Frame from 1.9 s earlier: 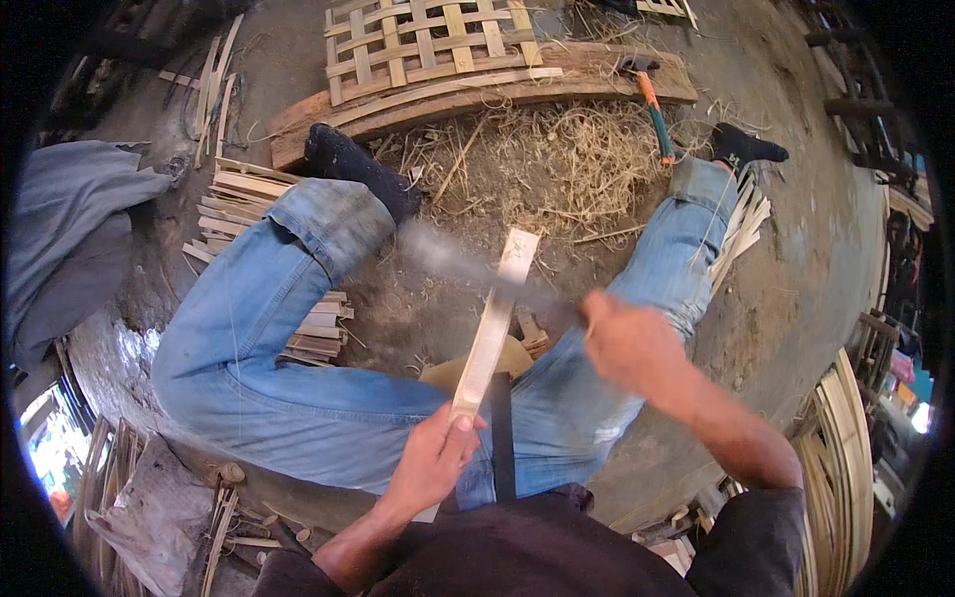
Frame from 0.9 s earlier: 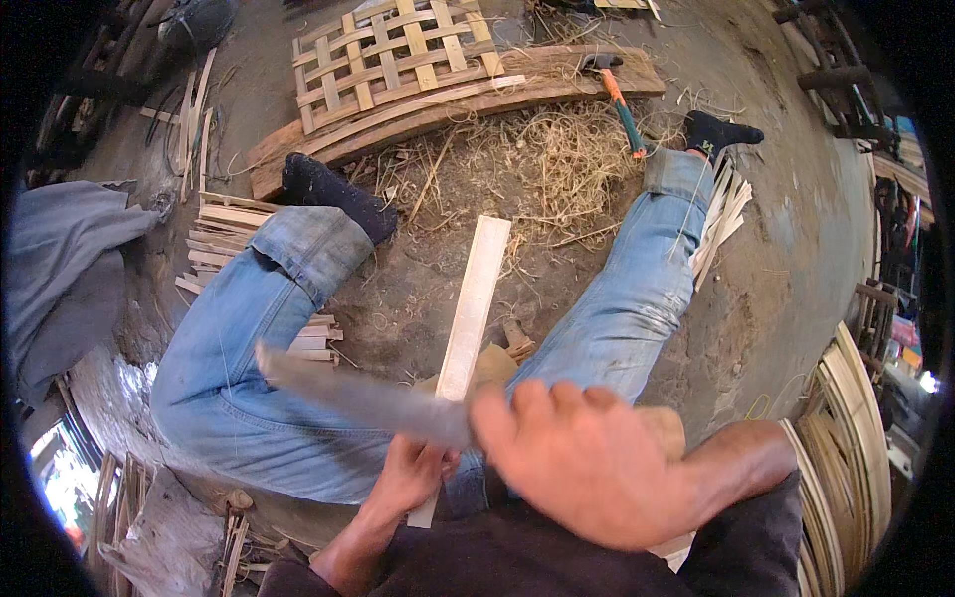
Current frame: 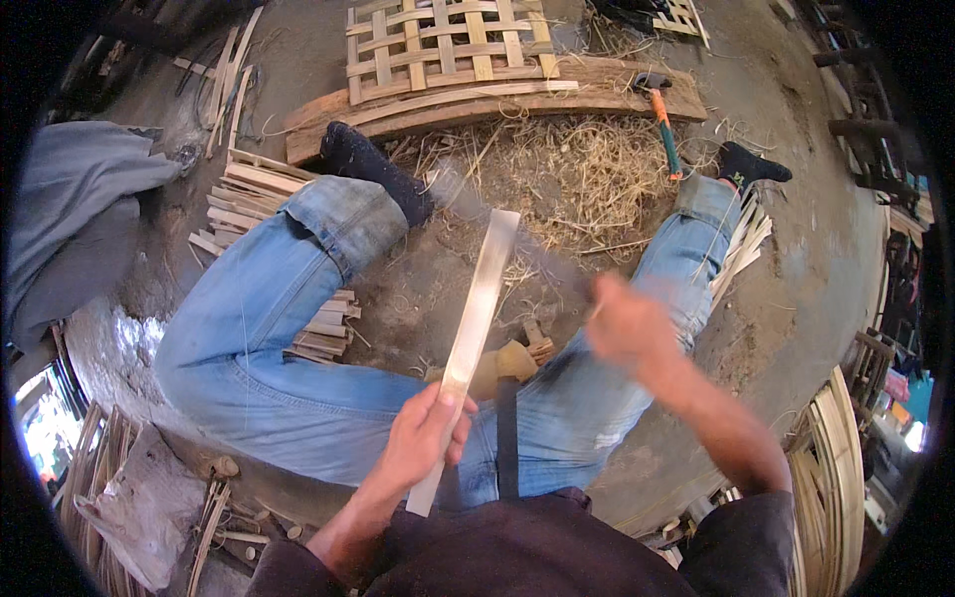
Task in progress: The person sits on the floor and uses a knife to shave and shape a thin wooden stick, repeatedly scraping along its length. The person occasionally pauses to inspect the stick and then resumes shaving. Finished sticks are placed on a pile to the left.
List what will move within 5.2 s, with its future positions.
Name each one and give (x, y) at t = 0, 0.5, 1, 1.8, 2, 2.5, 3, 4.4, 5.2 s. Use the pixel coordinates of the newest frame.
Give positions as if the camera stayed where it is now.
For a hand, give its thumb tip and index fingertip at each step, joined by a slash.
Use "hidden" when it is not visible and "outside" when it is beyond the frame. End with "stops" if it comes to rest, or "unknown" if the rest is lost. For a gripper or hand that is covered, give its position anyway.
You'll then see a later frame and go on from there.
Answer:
flat pale bamboo strip: (467, 346) (474, 361) (468, 349) (477, 372) (465, 353) (469, 348) (465, 347) (500, 262) (509, 297)
long knife with wooden handle: (537, 254) (528, 260) (518, 268) (581, 205) (527, 282) (480, 328) (488, 379) (740, 208) (517, 327)
left hand: (452, 398)/(466, 416) (460, 412)/(464, 428) (452, 391)/(465, 415) (447, 417)/(454, 445) (455, 407)/(467, 419) (452, 397)/(469, 403) (444, 393)/(461, 417) (422, 326)/(419, 346) (465, 397)/(475, 395)
right hand: (597, 311)/(603, 300) (618, 308)/(629, 296) (569, 339)/(579, 326) (622, 282)/(628, 270) (605, 314)/(612, 293) (548, 387)/(550, 363) (571, 383)/(572, 374) (688, 275)/(703, 264) (596, 339)/(604, 328)

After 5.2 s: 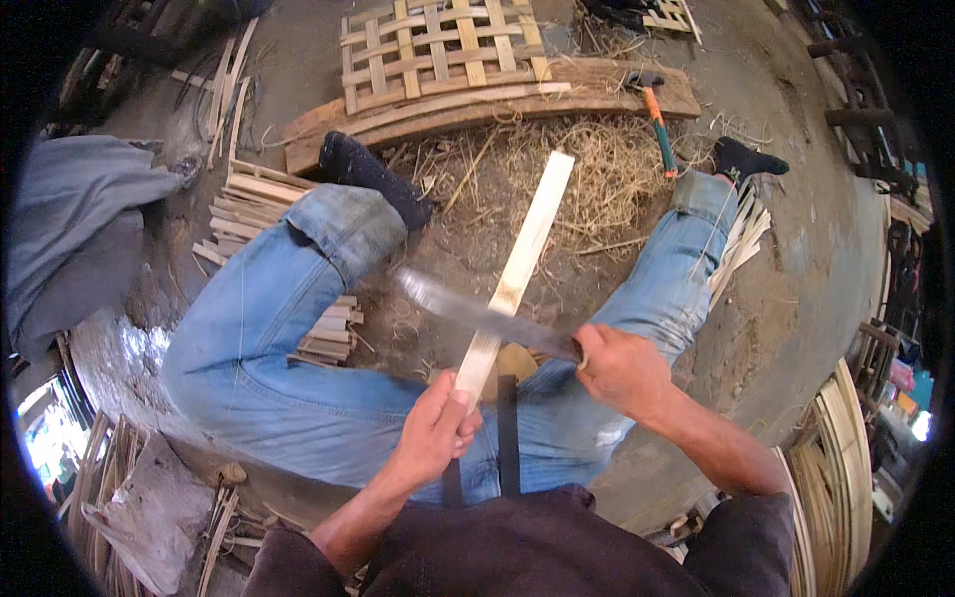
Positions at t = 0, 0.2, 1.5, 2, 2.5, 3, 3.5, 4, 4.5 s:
flat pale bamboo strip: (504, 298) (494, 295) (480, 299) (510, 316) (513, 323) (512, 322) (496, 339) (500, 340) (496, 330)
long knife with wooden handle: (515, 328) (576, 230) (482, 359) (506, 331) (509, 386) (488, 369) (509, 307) stops
left hand: (464, 397)/(474, 396) (468, 401)/(474, 388) (498, 407)/(503, 404) (502, 412)/(498, 422) (507, 421)/(504, 431) (511, 409)/(506, 419) (504, 394)/(503, 403) (508, 389)/(507, 401) (502, 386)/(499, 396)
right hand: (593, 337)/(600, 326) (609, 296)/(620, 286) (554, 374)/(551, 356) (572, 371)/(571, 357) (588, 371)/(593, 362) (563, 373)/(563, 357) (559, 345)/(563, 326) (557, 339)/(563, 325) (550, 341)/(555, 324)

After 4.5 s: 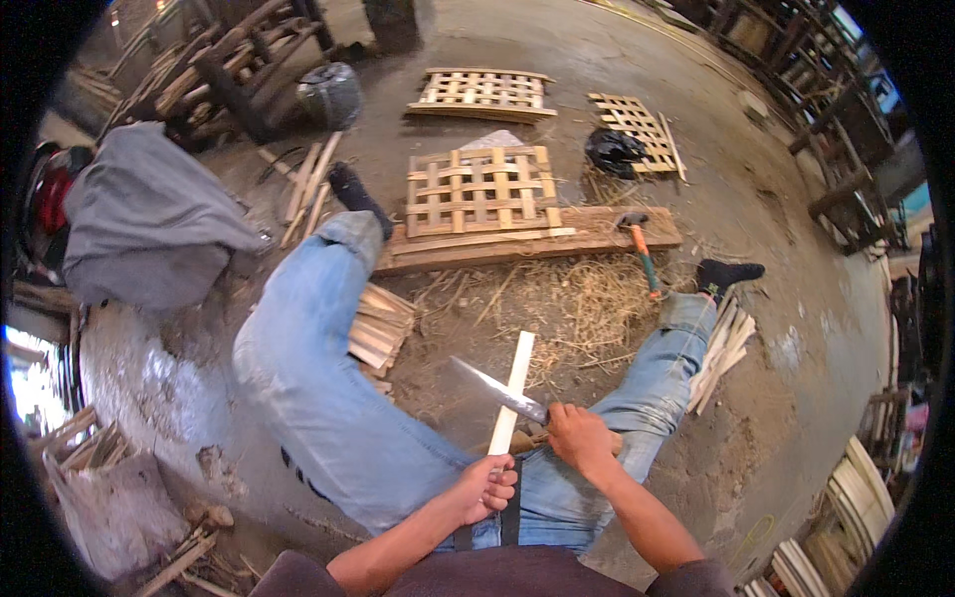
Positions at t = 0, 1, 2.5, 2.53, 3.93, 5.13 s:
flat pale bamboo strip: (509, 412) (518, 387) (514, 419) (513, 420) (512, 424) (539, 428)
long knife with wooden handle: (519, 403) (517, 383) (515, 416) (499, 426) (558, 382) (577, 356)
left hand: (509, 458)/(506, 467) (509, 446)/(510, 455) (500, 455)/(518, 475) (500, 455)/(517, 475) (505, 445)/(527, 465) (540, 450)/(552, 461)
right hand: (553, 433)/(558, 418) (559, 425)/(565, 398) (539, 447)/(544, 423) (545, 454)/(547, 430) (586, 426)/(590, 407) (555, 413)/(582, 390)

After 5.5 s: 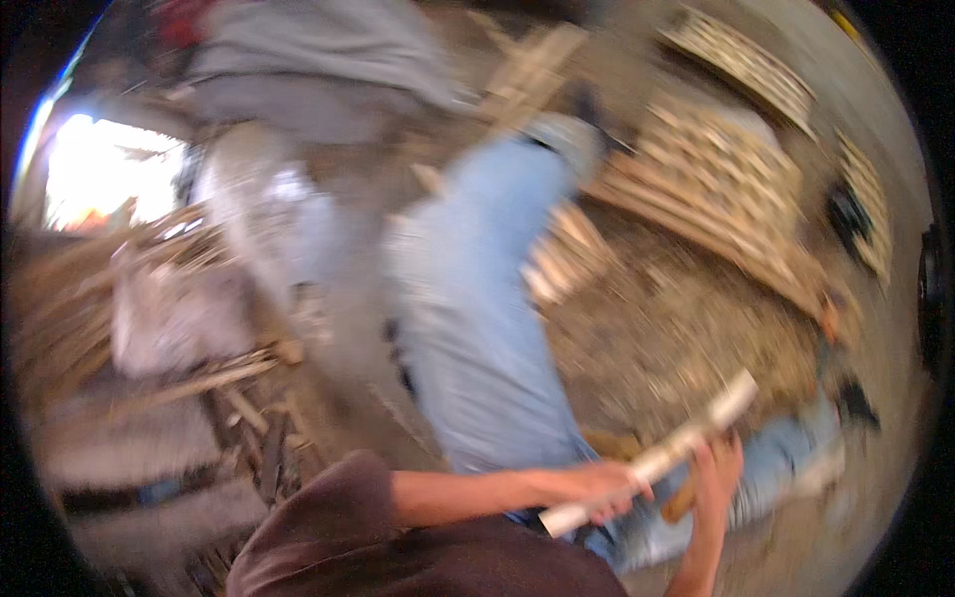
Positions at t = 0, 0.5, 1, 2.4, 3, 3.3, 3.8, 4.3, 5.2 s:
flat pale bamboo strip: (664, 452) (647, 445) (637, 449) (641, 439) (643, 448) (646, 447) (648, 446) (649, 445) (645, 428)
long knife with wooden handle: (713, 448) (621, 462) (685, 425) (599, 467) (666, 426) (670, 422) (670, 424) (670, 422) (657, 405)
left hand: (641, 485)/(648, 498) (616, 469)/(609, 493) (601, 481)/(593, 504) (603, 483)/(616, 486) (632, 486)/(632, 480) (637, 488)/(636, 479) (636, 489)/(634, 480) (637, 488)/(633, 482) (643, 459)/(629, 464)
right hand: (699, 449)/(726, 436) (655, 505)/(673, 488) (684, 487)/(696, 478) (642, 515)/(655, 490) (661, 482)/(677, 461) (664, 478)/(683, 458) (664, 479)/(683, 456) (665, 479)/(683, 456) (654, 461)/(672, 452)

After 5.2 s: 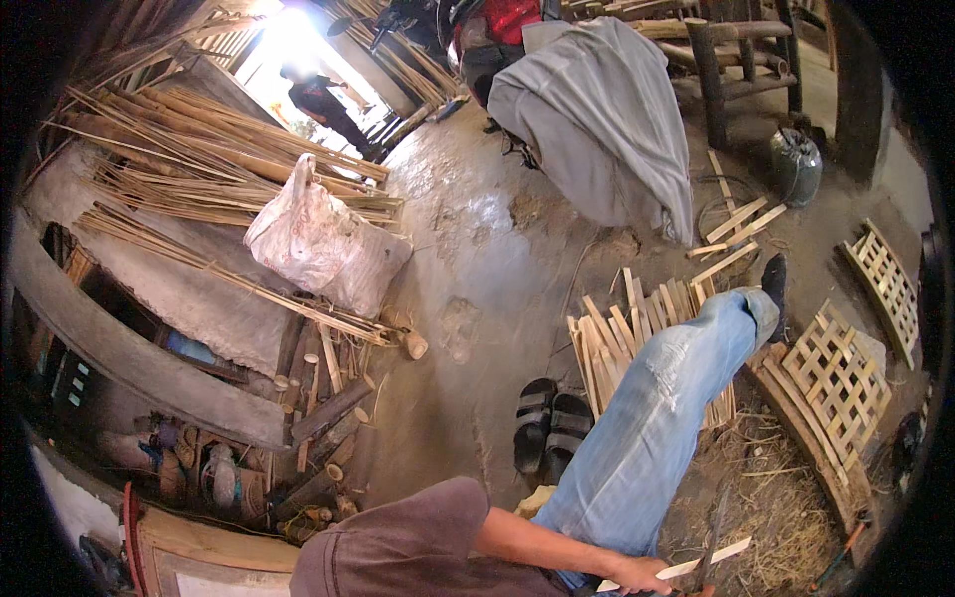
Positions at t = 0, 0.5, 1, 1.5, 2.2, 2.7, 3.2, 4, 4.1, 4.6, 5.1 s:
flat pale bamboo strip: (682, 569) (688, 565) (687, 565) (677, 566) (678, 576) (714, 578) (729, 545) (731, 538) (726, 543) (709, 552) (693, 564)
long knife with wooden handle: (710, 549) (711, 545) (713, 545) (704, 553) (708, 568) (715, 585) (718, 552) (702, 568) (710, 556) (674, 567) (741, 551)
left hand: (665, 593)/(650, 592) (668, 588)/(655, 588) (667, 589)/(657, 589) (662, 593)/(648, 588) (664, 596)/(659, 590) (676, 586)/(678, 589) (699, 561)/(695, 573) (702, 556)/(699, 568) (696, 561)/(692, 571) (674, 565)/(667, 578) (650, 575)/(641, 587)
right hand: (682, 592)/(696, 593) (680, 591)/outside (679, 592)/(693, 595) (676, 595)/outside outside outside outside/(719, 592) outside/(712, 591) outside outside outside/(738, 593)

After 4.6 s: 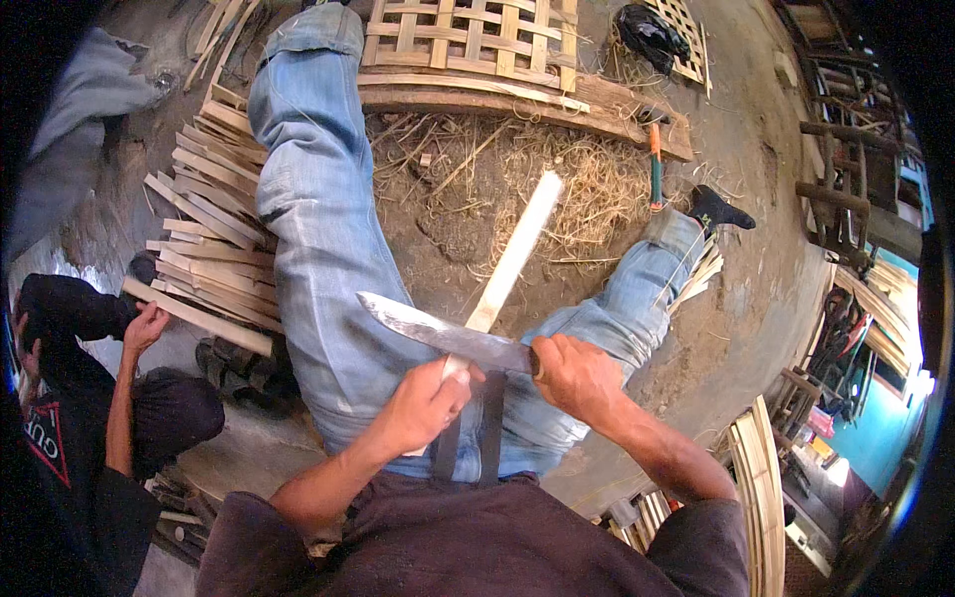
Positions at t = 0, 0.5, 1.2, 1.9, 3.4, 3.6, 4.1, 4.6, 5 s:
flat pale bamboo strip: (483, 315) (483, 340) (477, 343) (470, 356) (473, 326) (476, 327) (474, 340) (466, 332) (468, 343)
long knife with wooden handle: (475, 345) (524, 262) (532, 292) (600, 210) (497, 243) (509, 240) (501, 275) (509, 285) (539, 222)
left hand: (463, 372)/(477, 380) (455, 404)/(467, 411) (466, 378)/(477, 394) (449, 396)/(457, 409) (453, 379)/(467, 387) (455, 383)/(469, 389) (448, 391)/(465, 399) (460, 352)/(482, 373) (463, 361)/(476, 383)
right hand: (549, 352)/(547, 337) (566, 316)/(574, 296) (554, 360)/(562, 348) (591, 298)/(597, 290) (538, 320)/(548, 305) (558, 311)/(567, 302) (577, 293)/(586, 283) (532, 311)/(548, 291) (591, 299)/(596, 290)

